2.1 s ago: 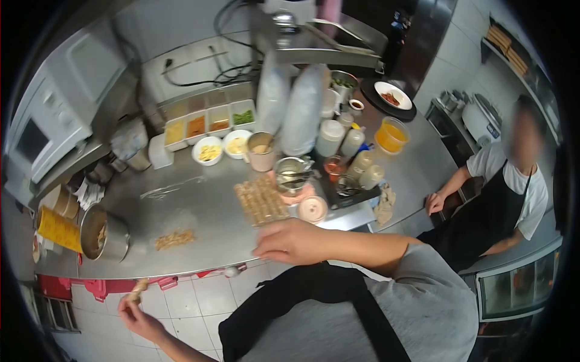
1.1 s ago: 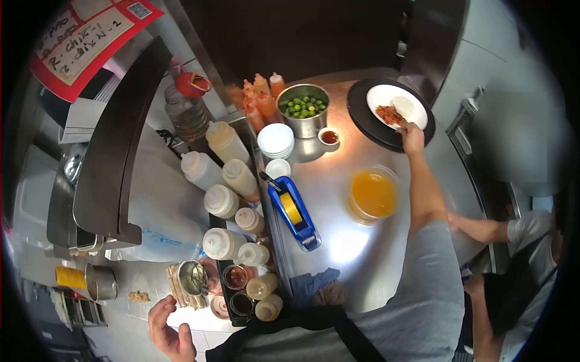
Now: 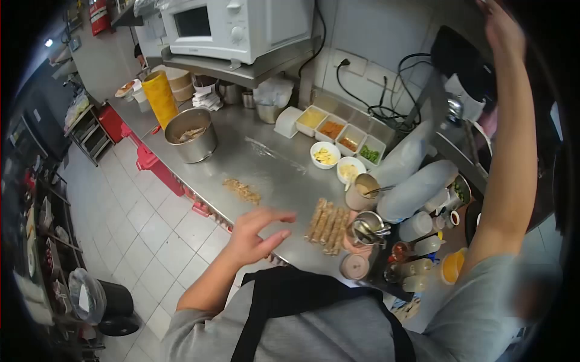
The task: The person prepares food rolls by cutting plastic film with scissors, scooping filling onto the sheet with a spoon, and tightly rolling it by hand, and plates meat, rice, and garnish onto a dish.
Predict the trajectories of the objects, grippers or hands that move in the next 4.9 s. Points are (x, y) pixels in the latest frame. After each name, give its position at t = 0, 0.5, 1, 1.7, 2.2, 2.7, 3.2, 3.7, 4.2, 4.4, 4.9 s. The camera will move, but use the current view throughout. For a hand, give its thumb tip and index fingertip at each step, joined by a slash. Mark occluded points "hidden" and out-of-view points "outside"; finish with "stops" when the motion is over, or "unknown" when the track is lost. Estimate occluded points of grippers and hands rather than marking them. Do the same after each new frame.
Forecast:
portion of filling in clear film: (242, 190) (242, 190) (242, 190) (242, 190) (242, 190) (242, 190) (242, 190) (242, 190) (242, 190) (251, 189) (255, 182)
left hand: (289, 233)/(292, 218) (257, 173)/(260, 155) (194, 82)/(195, 82) (204, 83)/(202, 82) (190, 94)/(190, 90) (172, 155)/(173, 154) (196, 192)/(199, 199) (195, 181)/(196, 185) (208, 158)/(208, 160) (222, 150)/(223, 151) (240, 164)/(243, 157)

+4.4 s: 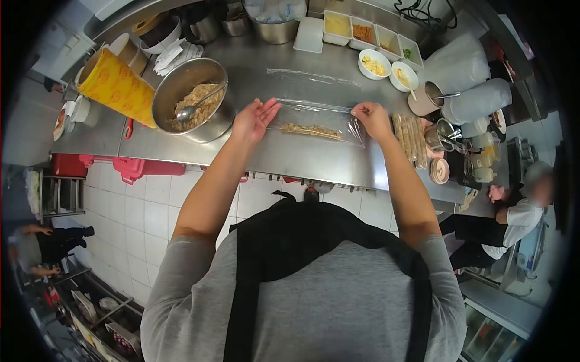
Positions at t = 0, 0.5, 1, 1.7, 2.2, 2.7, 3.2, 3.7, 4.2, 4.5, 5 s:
portion of filling in clear film: (313, 130) (318, 120) (314, 121) (315, 123) (308, 122) (311, 114) (313, 102) (314, 87) (317, 74) (316, 78) (312, 129)
left hand: (258, 100)/(262, 102) (301, 108)/(297, 97) (310, 135)/(310, 116) (311, 132)/(314, 115) (297, 129)/(300, 113) (302, 118)/(307, 110) (302, 103)/(306, 96) (303, 84)/(305, 76) (296, 59)/(294, 52) (281, 74)/(280, 71) (275, 130)/(277, 123)
right hand: (353, 111)/(356, 111) (342, 105)/(343, 99) (318, 130)/(320, 117) (321, 130)/(321, 119) (336, 133)/(331, 117) (318, 116)/(311, 105) (316, 102)/(313, 93) (323, 91)/(321, 83) (342, 75)/(342, 67) (353, 83)/(353, 80) (348, 137)/(347, 128)

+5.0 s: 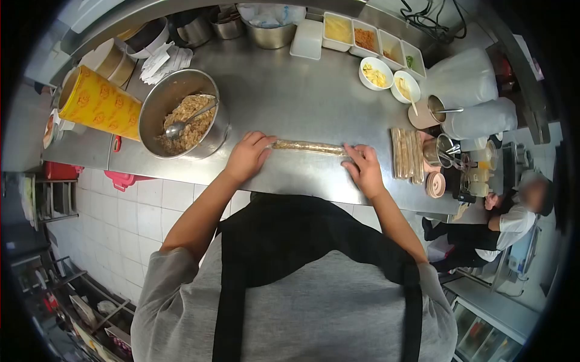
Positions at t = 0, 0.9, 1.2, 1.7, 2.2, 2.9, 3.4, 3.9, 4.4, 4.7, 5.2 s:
portion of filling in clear film: (309, 147) (316, 83) (316, 81) (311, 191) (311, 96) (321, 83) (313, 82) (315, 81) (393, 129) (426, 162) (422, 153)
left hand: (271, 150)/(272, 143) (279, 82)/(281, 78) (283, 84)/(284, 79) (263, 198)/(268, 190) (274, 96)/(274, 95) (305, 82)/(304, 82) (299, 84)/(304, 77) (300, 83)/(306, 75) (385, 116)/(391, 113) (426, 149)/(432, 151) (412, 134)/(416, 131)
right hand: (347, 157)/(346, 148) (345, 90)/(347, 90) (345, 88)/(346, 87) (352, 212)/(345, 203) (342, 100)/(345, 103) (334, 85)/(335, 85) (330, 81)/(329, 78) (328, 87)/(325, 84) (400, 147)/(403, 136) (429, 175)/(432, 171) (425, 174)/(428, 166)

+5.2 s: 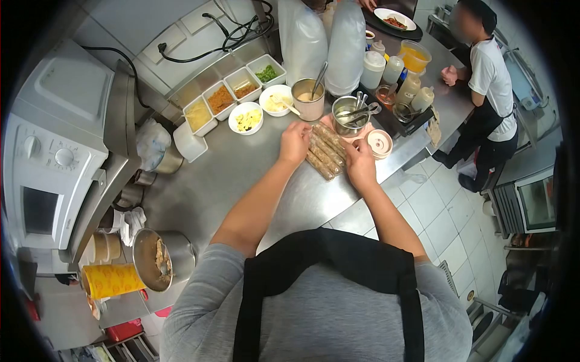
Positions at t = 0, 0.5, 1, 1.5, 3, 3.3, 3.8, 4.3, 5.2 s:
yellow roll of plastic film: (113, 280) (113, 280) (113, 280) (113, 280) (121, 297) (121, 333) (243, 241) (254, 220) (259, 233)
left hand: (308, 133)/(309, 128) (328, 121)/(326, 117) (323, 135)/(331, 128) (323, 139)/(333, 129) (94, 307)/(89, 312) (102, 348)/(101, 358) (191, 290)/(188, 284) (214, 270)/(212, 264) (209, 270)/(200, 264)
right hand: (347, 153)/(343, 144) (346, 155)/(341, 145) (353, 155)/(348, 140) (350, 160)/(352, 150) (203, 287)/(192, 280) (208, 299)/(216, 297) (289, 214)/(277, 208) (286, 187)/(294, 177) (274, 192)/(276, 191)

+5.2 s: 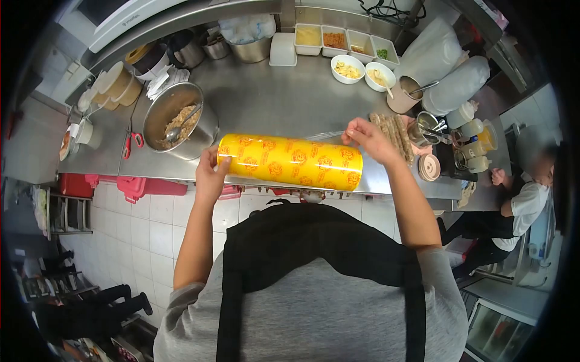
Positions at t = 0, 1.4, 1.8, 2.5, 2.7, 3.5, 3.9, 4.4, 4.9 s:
yellow roll of plastic film: (290, 162) (298, 171) (293, 179) (294, 133) (297, 126) (299, 119) (298, 120) (298, 119) (301, 158)
left hand: (228, 158)/(222, 148) (232, 157)/(233, 152) (221, 164)/(220, 161) (243, 93)/(242, 95) (247, 91)/(246, 92) (246, 75)/(243, 74) (288, 94)/(291, 99) (285, 92)/(284, 95) (255, 144)/(250, 128)
right hand: (347, 132)/(347, 133) (355, 150)/(355, 144) (352, 170)/(356, 168) (341, 93)/(348, 94) (339, 93)/(346, 92) (348, 96)/(345, 94) (305, 86)/(300, 91) (320, 86)/(317, 94) (349, 143)/(354, 133)

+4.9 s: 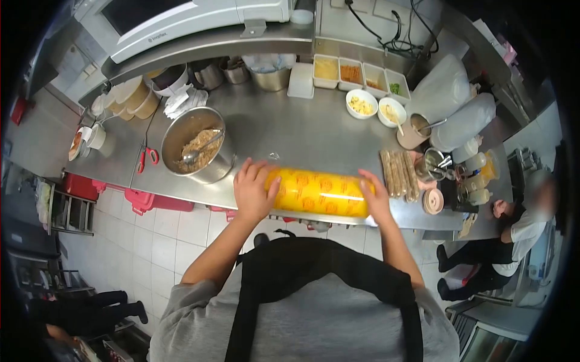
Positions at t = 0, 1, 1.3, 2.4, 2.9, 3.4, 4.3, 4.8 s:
yellow roll of plastic film: (315, 193) (305, 213) (305, 211) (313, 186) (313, 186) (313, 186) (313, 186) (306, 187)
left hand: (275, 179)/(271, 163) (257, 168)/(256, 168) (232, 207)/(231, 207) (263, 114)/(264, 113) (275, 119)/(276, 119) (301, 137)/(306, 125) (276, 115)/(266, 113) (260, 189)/(247, 179)
right hand: (362, 182)/(365, 171) (357, 199)/(357, 199) (378, 222)/(382, 220) (350, 120)/(350, 116) (343, 120)/(338, 115) (345, 122)/(350, 120) (354, 127)/(348, 130) (364, 196)/(358, 196)

